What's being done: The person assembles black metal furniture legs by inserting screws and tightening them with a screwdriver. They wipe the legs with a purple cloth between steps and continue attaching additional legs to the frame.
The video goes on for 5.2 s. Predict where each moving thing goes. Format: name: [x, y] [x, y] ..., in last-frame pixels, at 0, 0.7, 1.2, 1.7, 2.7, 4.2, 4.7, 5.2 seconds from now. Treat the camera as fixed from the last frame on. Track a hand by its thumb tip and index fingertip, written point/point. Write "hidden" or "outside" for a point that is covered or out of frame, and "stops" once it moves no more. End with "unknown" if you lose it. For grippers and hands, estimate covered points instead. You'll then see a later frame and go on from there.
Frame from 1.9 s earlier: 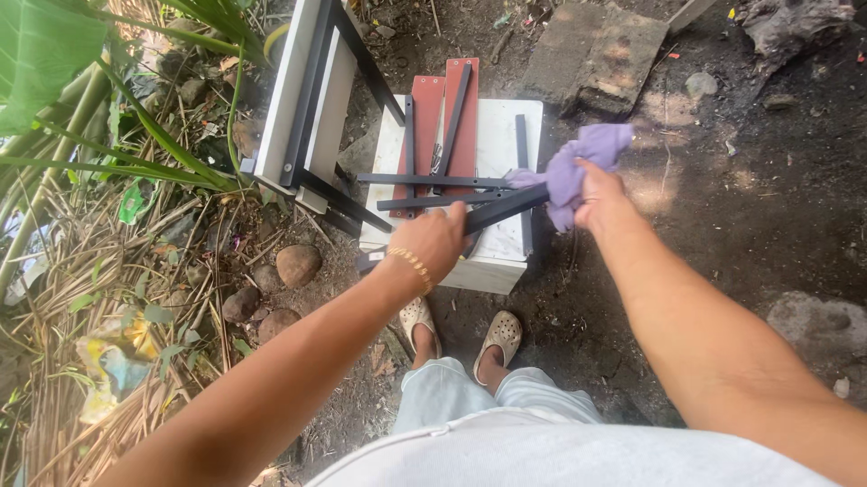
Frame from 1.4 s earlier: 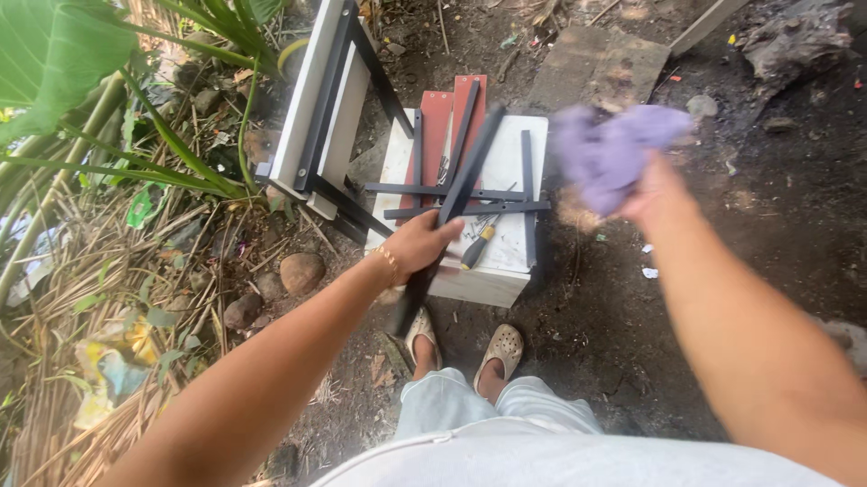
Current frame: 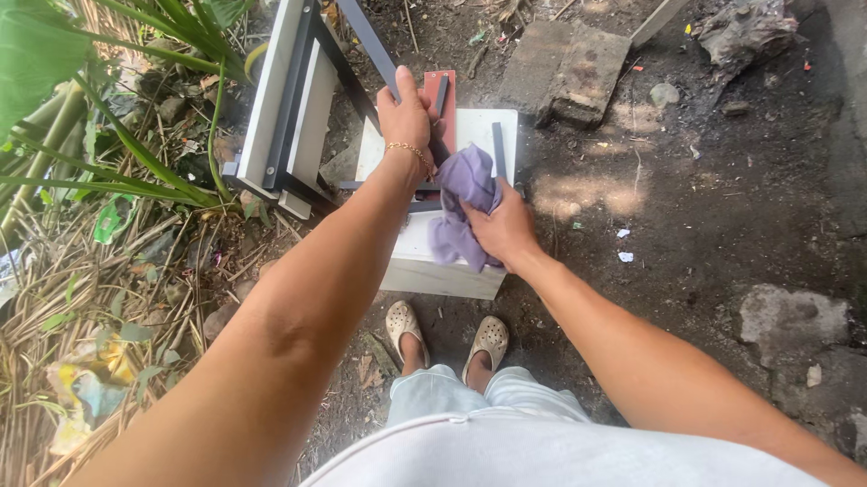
purple cloth: [462, 206] [545, 157] [530, 152] [468, 177] [537, 133] [505, 124] [462, 177] [414, 211]
thick black metal leg: [404, 97] [489, 217] [464, 209] [449, 215] [454, 237] [466, 225] [448, 205] [382, 134]
left hand: [401, 71]/[410, 89] [482, 245]/[476, 205] [462, 231]/[439, 233] [479, 229]/[466, 200] [483, 257]/[459, 239] [459, 182]/[472, 213] [433, 163]/[450, 185] [371, 93]/[389, 111]
right hand: [465, 205]/[479, 189] [546, 146]/[542, 147] [520, 138]/[521, 138] [459, 176]/[461, 164] [535, 114]/[539, 115] [499, 112]/[506, 103] [452, 172]/[450, 172] [411, 208]/[407, 193]

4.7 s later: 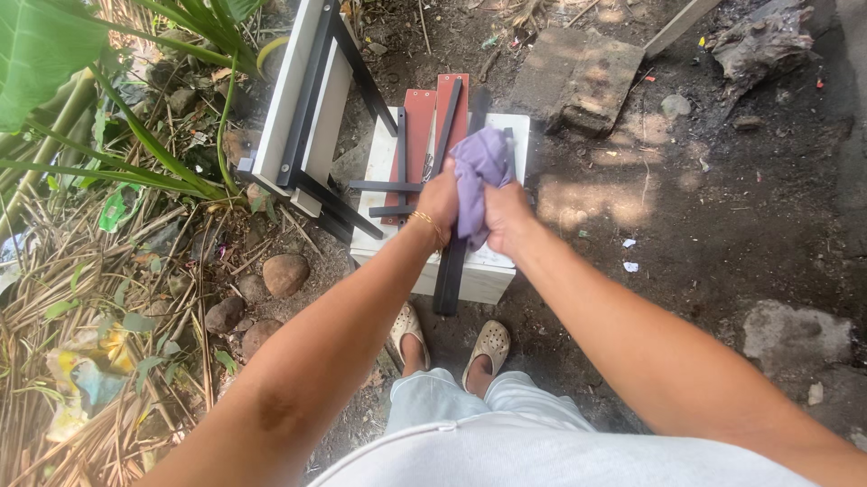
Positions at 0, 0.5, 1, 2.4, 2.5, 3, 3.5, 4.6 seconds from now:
purple cloth: [478, 176] [431, 207] [451, 223] [547, 157] [514, 198] [491, 242] [496, 265] [555, 146]
thick black metal leg: [462, 203] [399, 130] [419, 145] [440, 239] [450, 227] [460, 172] [417, 181] [503, 211]
left hand: [449, 160]/[465, 183] [390, 87]/[406, 106] [434, 137]/[427, 147] [442, 246]/[441, 261] [451, 228]/[451, 248] [474, 167]/[455, 180] [431, 178]/[421, 182] [488, 249]/[468, 233]
right hand: [469, 170]/[466, 171] [429, 204]/[425, 189] [459, 226]/[463, 212] [543, 140]/[539, 134] [509, 188]/[505, 182] [484, 237]/[476, 226] [496, 257]/[500, 250] [557, 129]/[560, 122]

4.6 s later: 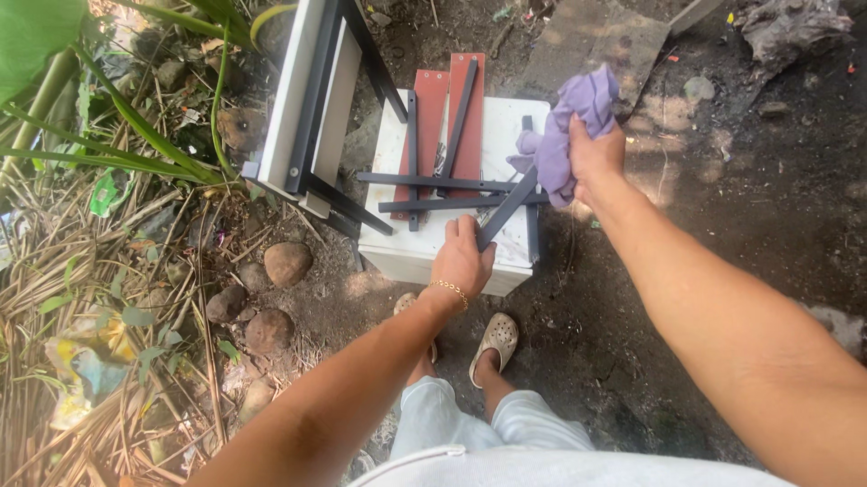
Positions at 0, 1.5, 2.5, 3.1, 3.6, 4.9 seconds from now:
purple cloth: [569, 133] [522, 231] [536, 235] [538, 237] stops
thick black metal leg: [512, 203] [559, 153] [576, 175] [585, 178] stops
thin black metal bar with holes: [438, 181] [456, 164] [470, 158] [482, 153] [488, 151] [489, 150]
thin black metal bar with holes: [461, 203] [461, 203] [461, 203] [461, 203] [461, 203] [514, 107]
left hand: [495, 244]/[475, 227] [447, 192]/[456, 183] [459, 181]/[461, 179] [465, 154]/[474, 152] [478, 165]/[479, 154] [483, 182]/[481, 170]
right hand: [572, 114]/[575, 106] [518, 221]/[526, 212] [533, 222]/[539, 220] [540, 226]/[546, 223] [543, 227]/[548, 226] [541, 232]/[548, 230]

